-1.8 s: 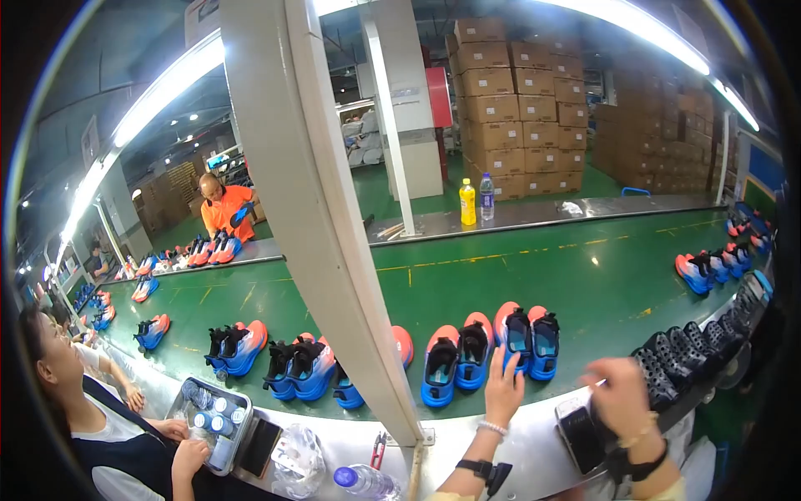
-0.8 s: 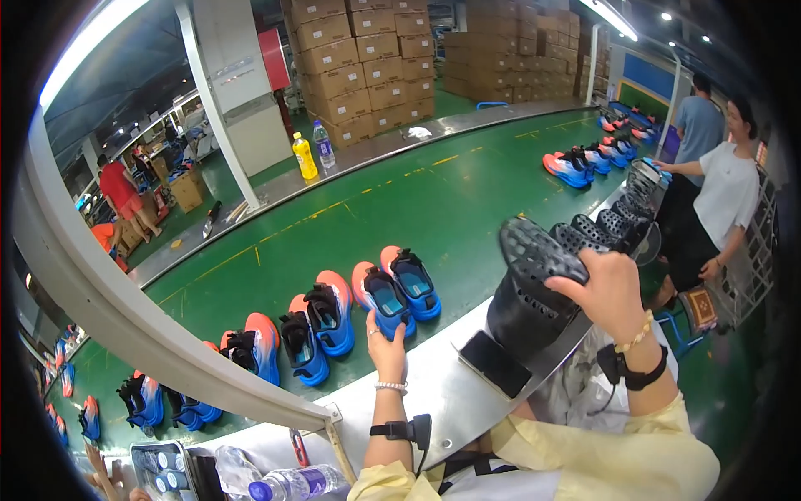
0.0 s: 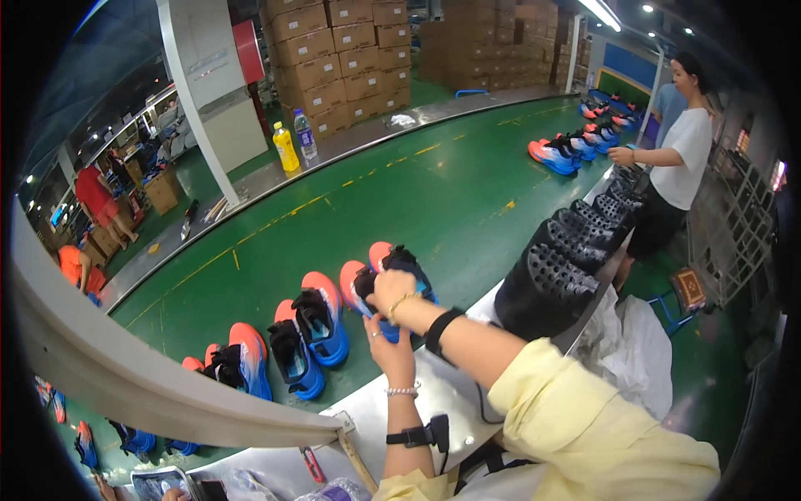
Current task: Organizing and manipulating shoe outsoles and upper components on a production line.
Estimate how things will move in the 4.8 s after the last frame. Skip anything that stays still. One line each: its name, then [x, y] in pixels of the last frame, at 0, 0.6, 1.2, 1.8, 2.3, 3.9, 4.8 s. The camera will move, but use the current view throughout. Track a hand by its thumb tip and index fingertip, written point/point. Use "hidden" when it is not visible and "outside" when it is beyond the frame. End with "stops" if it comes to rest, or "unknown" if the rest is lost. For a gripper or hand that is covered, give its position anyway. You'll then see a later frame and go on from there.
black perforated shoe insert: [572, 245] [572, 245] [573, 239] [570, 240] [579, 231] [379, 285] hidden
coral and blue sneaker: [365, 297] [362, 287] [366, 303] [355, 309] [371, 300] [332, 332] [332, 332]
coral and blue sneaker: [403, 269] [403, 269] [403, 269] [403, 269] [403, 269] [379, 299] [371, 301]
left hand: [403, 328]/[379, 316] [380, 328]/[369, 315] [369, 304]/[350, 284] [354, 319]/[334, 304] [364, 303]/[350, 287] [419, 325]/[403, 313] [411, 329]/[397, 319]
right hand: [373, 297]/[384, 291] [384, 324]/[390, 315] [586, 257]/[591, 242] [588, 249]/[593, 242] [590, 247]/[601, 239] [394, 287]/[397, 285] [365, 295]/[384, 293]

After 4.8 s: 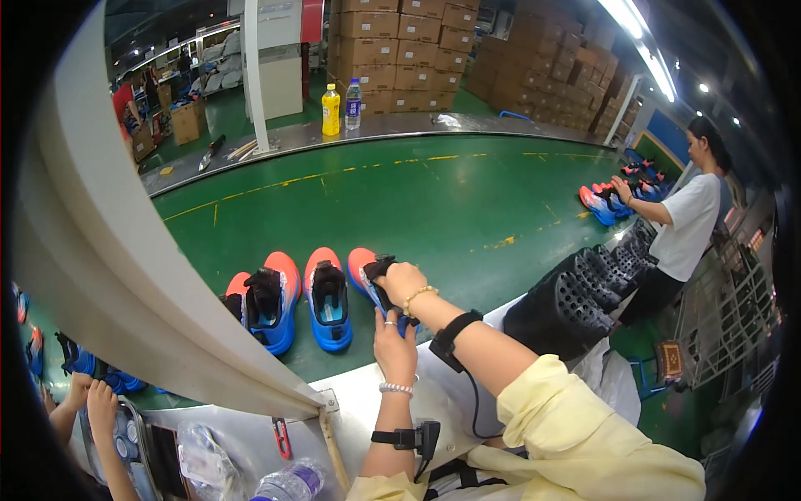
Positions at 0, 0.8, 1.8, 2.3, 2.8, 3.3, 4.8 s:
coral and blue sneaker: [377, 286] [497, 322] stops
left hand: [409, 326]/[398, 312] [527, 353]/[524, 347] [557, 402]/[564, 391] [560, 408]/[568, 400] [560, 408]/[554, 420] [570, 401]/[567, 412] [562, 402]/[562, 401]
right hand: [371, 278]/[390, 281] [621, 347]/[516, 319] [617, 440]/[547, 354] [575, 478]/[562, 354] [552, 480]/[578, 351] [550, 476]/[579, 346] [570, 469]/[566, 348]

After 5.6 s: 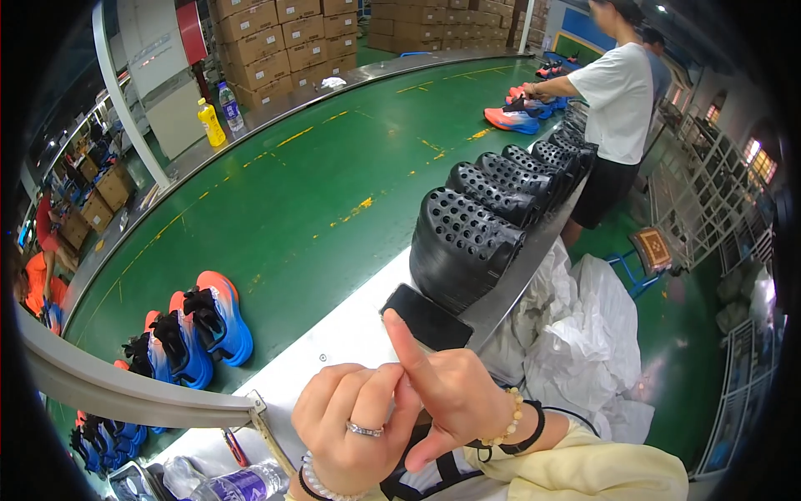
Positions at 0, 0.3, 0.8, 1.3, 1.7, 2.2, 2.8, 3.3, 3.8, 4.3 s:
left hand: [395, 381]/[401, 373] [395, 376]/[390, 363] [404, 372]/[400, 364] [393, 375]/[399, 369] [402, 370]/[406, 365] [413, 370]/[411, 361] [417, 376]/[408, 369] [413, 379]/[409, 374] [402, 378]/[398, 367] [414, 372]/[408, 364]
right hand: [399, 478]/[394, 310] [398, 472]/[394, 306] [541, 418]/[405, 307] [403, 473]/[406, 302] [441, 439]/[408, 289] [516, 427]/[396, 309] [550, 379]/[377, 327] [507, 460]/[382, 329] [434, 485]/[386, 322] [575, 373]/[384, 331]

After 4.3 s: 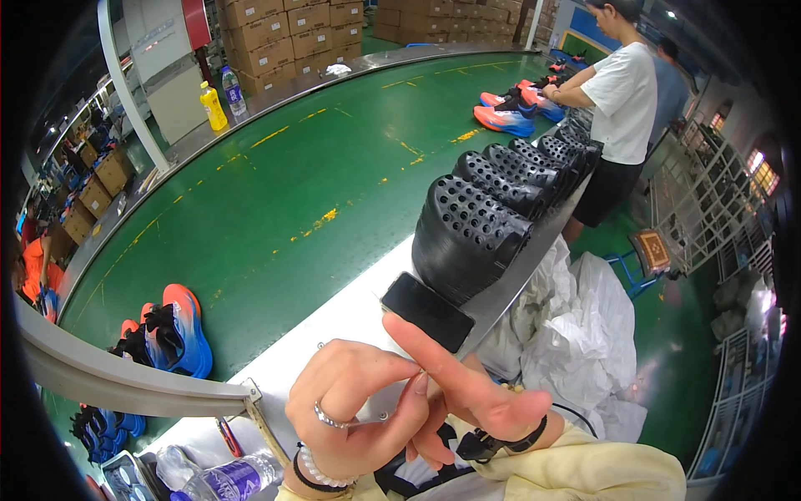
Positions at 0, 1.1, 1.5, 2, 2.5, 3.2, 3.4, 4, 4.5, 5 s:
left hand: [414, 374]/[409, 365] [399, 357]/[394, 342] [398, 367]/[397, 354] [398, 363]/[403, 352] [392, 355]/[401, 345] [425, 356]/[413, 347] [427, 361]/[419, 350] [411, 368]/[409, 353] [400, 355]/[400, 345] [408, 352]/[408, 343]
right hand: [592, 383]/[382, 327] [532, 431]/[393, 304] [513, 453]/[396, 304] [477, 456]/[405, 294] [424, 460]/[406, 287] [552, 404]/[388, 308] [538, 410]/[390, 310] [451, 475]/[391, 310] [582, 361]/[391, 319] [581, 357]/[397, 317]

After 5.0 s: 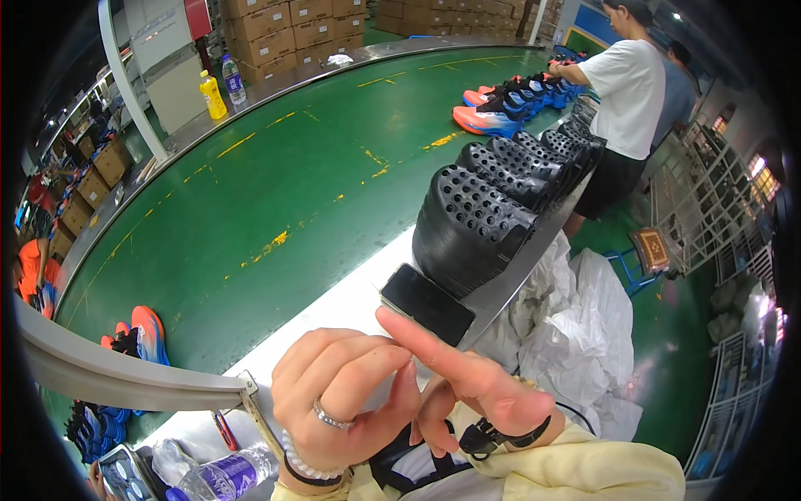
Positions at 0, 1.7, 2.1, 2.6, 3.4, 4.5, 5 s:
left hand: [396, 363]/[395, 357] [414, 349]/[410, 338] [429, 353]/[421, 339] [427, 350]/[422, 342] [407, 348]/[417, 337] [405, 346]/[401, 329] [403, 350]/[410, 338]
right hand: [588, 387]/[386, 323] [536, 377]/[395, 290] [527, 405]/[389, 303] [507, 436]/[402, 286] [553, 413]/[409, 297] [544, 398]/[413, 289] [551, 407]/[405, 303]

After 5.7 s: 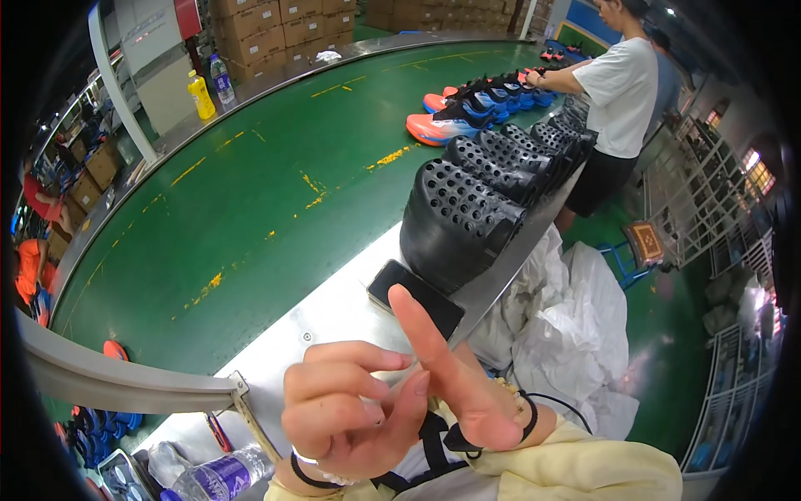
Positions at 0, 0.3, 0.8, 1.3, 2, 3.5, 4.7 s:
left hand: [427, 377]/[372, 407] [431, 379]/[391, 418] [422, 382]/[390, 430] [418, 382]/[386, 385] [412, 390]/[404, 369] [392, 366]/[395, 350] [349, 369]/[383, 335]
right hand: [546, 438]/[399, 283] [498, 500]/[424, 270] outside/[425, 282] [553, 434]/[377, 307] [526, 450]/[357, 319] [542, 410]/[367, 292] [624, 8]/outside

